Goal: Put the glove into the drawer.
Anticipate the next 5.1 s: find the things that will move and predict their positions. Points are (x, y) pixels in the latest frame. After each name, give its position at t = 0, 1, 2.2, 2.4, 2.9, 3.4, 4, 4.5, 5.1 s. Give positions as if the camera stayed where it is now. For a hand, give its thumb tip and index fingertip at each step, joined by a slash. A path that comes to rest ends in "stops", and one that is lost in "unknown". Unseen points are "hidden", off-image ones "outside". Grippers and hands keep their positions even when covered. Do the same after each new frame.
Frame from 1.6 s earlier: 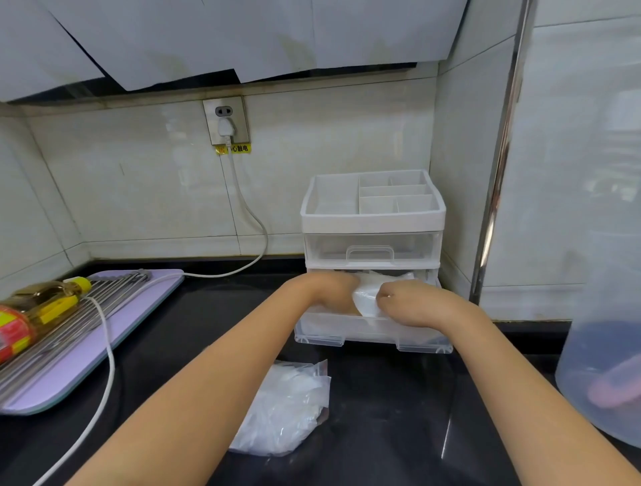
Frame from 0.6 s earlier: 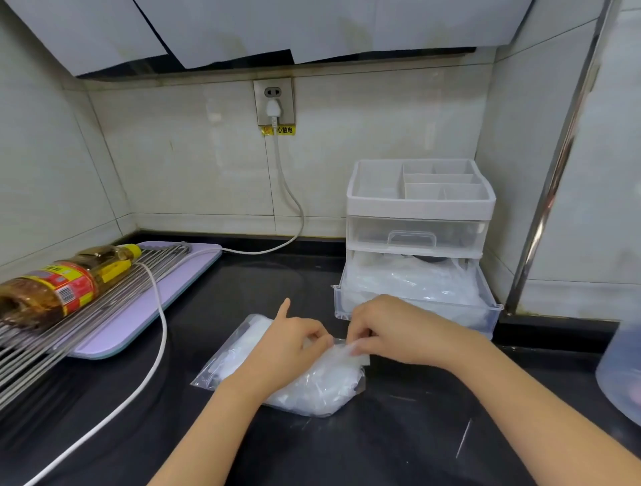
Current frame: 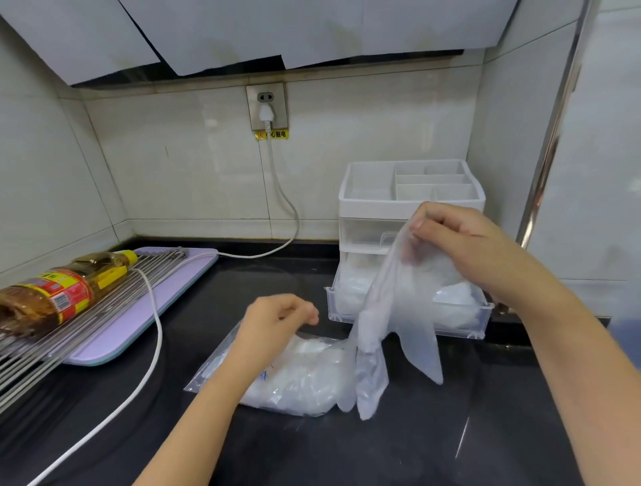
clear disposable glove: (399, 306) (411, 256) (403, 274) (405, 274) (397, 282) stops
left hand: (310, 305)/(320, 319) (364, 226)/(347, 240) (387, 281)/(384, 277) (380, 281)/(375, 278) (360, 253)/(370, 259) (338, 387)/(333, 354) (351, 375)/(342, 352) (321, 349)/(334, 344) (308, 330)/(325, 305)
right hand: (409, 221)/(407, 250) (455, 214)/(469, 245) (422, 287)/(406, 295) (432, 290)/(432, 299) (398, 262)/(404, 277) (330, 386)/(330, 359) (340, 355)/(340, 359) (326, 359)/(335, 353) (315, 357)/(313, 348)

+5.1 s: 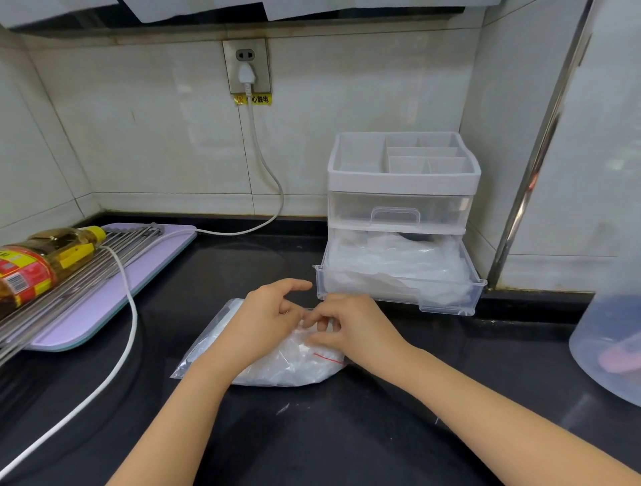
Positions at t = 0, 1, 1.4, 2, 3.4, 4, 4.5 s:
clear plastic bag of gloves: (268, 351) (275, 355) (293, 339) stops
clear disposable glove: hidden (363, 288) (390, 272) (406, 238) (400, 257) (394, 256) (394, 256)
left hand: (295, 311)/(313, 284) (319, 339)/(326, 318) (421, 287)/(375, 226) (387, 211)/(369, 221) (395, 281)/(391, 267) (382, 245)/(379, 235) (327, 295)/(313, 301)
right hand: (302, 338)/(301, 329) (387, 240)/(375, 224) (375, 216)/(387, 225) (457, 200)/(466, 216) (422, 272)/(413, 284) (411, 245)/(412, 257) (337, 317)/(342, 315)

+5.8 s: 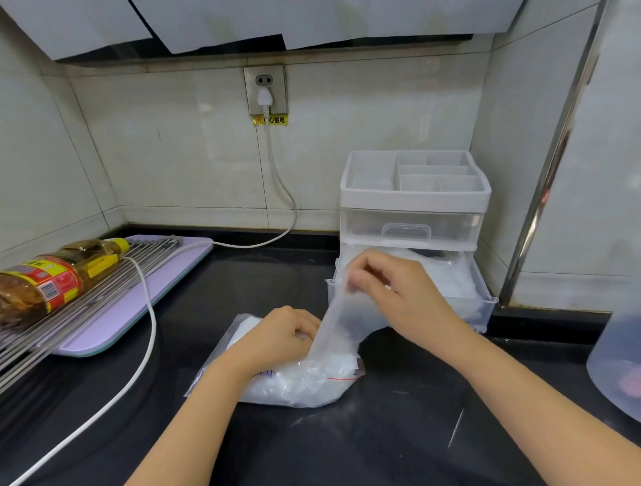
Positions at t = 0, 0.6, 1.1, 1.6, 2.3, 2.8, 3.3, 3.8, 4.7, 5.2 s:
clear plastic bag of gloves: (280, 369) (306, 360) stops
clear disposable glove: (346, 316) (460, 326) (452, 286) (409, 252) (426, 276) (410, 268) (402, 269) (411, 271) (407, 273) (406, 273)
left hand: (312, 345)/(331, 351) (391, 268)/(379, 245) (401, 287)/(406, 300) (381, 200)/(371, 198) (405, 289)/(386, 270) (398, 287)/(393, 276) (396, 281)/(390, 254) (401, 287)/(389, 259) (400, 298)/(385, 282) (392, 274)/(382, 246)
right hand: (351, 273)/(347, 288) (398, 225)/(393, 234) (443, 191)/(438, 205) (449, 224)/(464, 225) (460, 252)/(465, 247) (421, 281)/(396, 276) (400, 272)/(393, 251) (442, 279)/(434, 296) (435, 283)/(423, 290) (430, 264)/(424, 268)

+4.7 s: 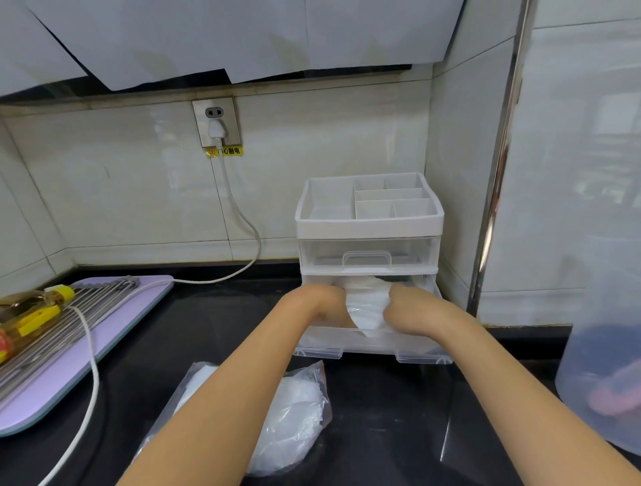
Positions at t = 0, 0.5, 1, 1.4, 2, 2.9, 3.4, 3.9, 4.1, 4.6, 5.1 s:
clear plastic bag of gloves: (252, 419) (252, 419) (252, 419) (229, 434) (239, 432) (241, 426) (244, 421) (246, 414) (248, 418) (245, 433) (236, 441)
clear disposable glove: hidden hidden hidden hidden hidden hidden hidden hidden hidden (300, 398) (327, 396)
left hand: (365, 330)/(351, 312) (353, 306)/(343, 276) (294, 333)/(276, 346) (304, 393)/(304, 379) (291, 383)/(300, 400) (292, 374)/(293, 378) (282, 361)/(283, 365) (274, 346)/(274, 358) (277, 347)/(276, 359) (304, 434)/(300, 398) (278, 438)/(279, 406)
right hand: (398, 311)/(389, 318) (391, 293)/(387, 295) (321, 331)/(317, 331) (296, 415)/(304, 400) (291, 374)/(286, 380) (298, 384)/(283, 358) (284, 371)/(281, 377) (285, 362)/(288, 382) (296, 359)/(289, 370) (300, 383)/(300, 380) (355, 343)/(350, 344)

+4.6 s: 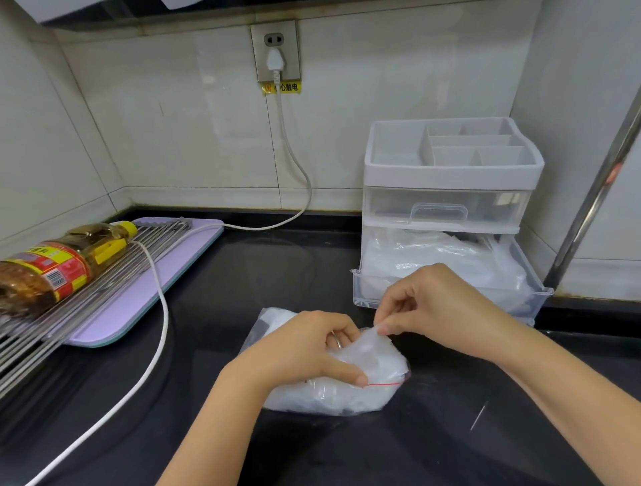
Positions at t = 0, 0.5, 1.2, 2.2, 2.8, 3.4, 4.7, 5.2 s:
clear plastic bag of gloves: (320, 371) (309, 376) (311, 369) (296, 380) (323, 369) stops
clear disposable glove: (373, 346) (406, 363) (384, 353) (440, 287) (563, 324) (482, 238) (466, 269) (452, 262)
left hand: (373, 379)/(367, 346) (344, 379)/(343, 351) (343, 320)/(344, 333) (365, 362)/(360, 362) (488, 248)/(456, 197) (423, 182)/(403, 193) (424, 271)/(430, 277) (423, 279)/(410, 272)
right hand: (372, 331)/(372, 329) (434, 298)/(432, 298) (378, 342)/(364, 310) (482, 174)/(470, 207) (489, 191)/(487, 216) (489, 201)/(505, 208) (459, 256)/(429, 256) (455, 272)/(434, 249)

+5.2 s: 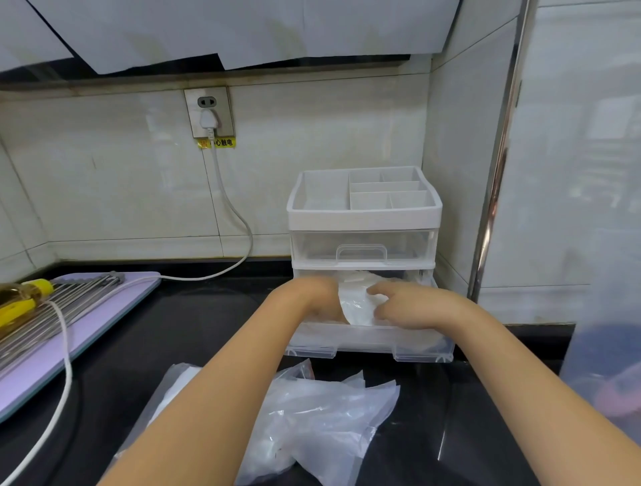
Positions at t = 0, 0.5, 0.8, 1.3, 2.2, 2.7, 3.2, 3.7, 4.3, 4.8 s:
clear plastic bag of gloves: (228, 423) (228, 423) (228, 423) (228, 423) (206, 439) (207, 440) (208, 435) (248, 429) stops
clear disposable glove: (361, 299) (350, 315) (350, 315) (350, 315) (350, 315) (350, 315) hidden hidden hidden hidden
clear disposable glove: hidden hidden hidden (328, 430) (325, 401) (329, 418) (356, 337) (372, 314) (367, 295) (356, 300)
left hand: (351, 319)/(342, 312) (332, 303)/(334, 268) (308, 305)/(303, 315) (324, 412)/(320, 392) (307, 365)/(303, 391) (328, 399)/(312, 400) (320, 414)/(313, 387) (347, 322)/(346, 304) (339, 274)/(320, 270) (335, 285)/(319, 277)
right hand: (380, 308)/(363, 288) (376, 279)/(372, 287) (355, 352)/(339, 324) (325, 447)/(313, 426) (324, 408)/(319, 381) (327, 381)/(314, 387) (375, 245)/(367, 262) (367, 195)/(367, 224) (425, 248)/(442, 257) (395, 302)/(381, 309)

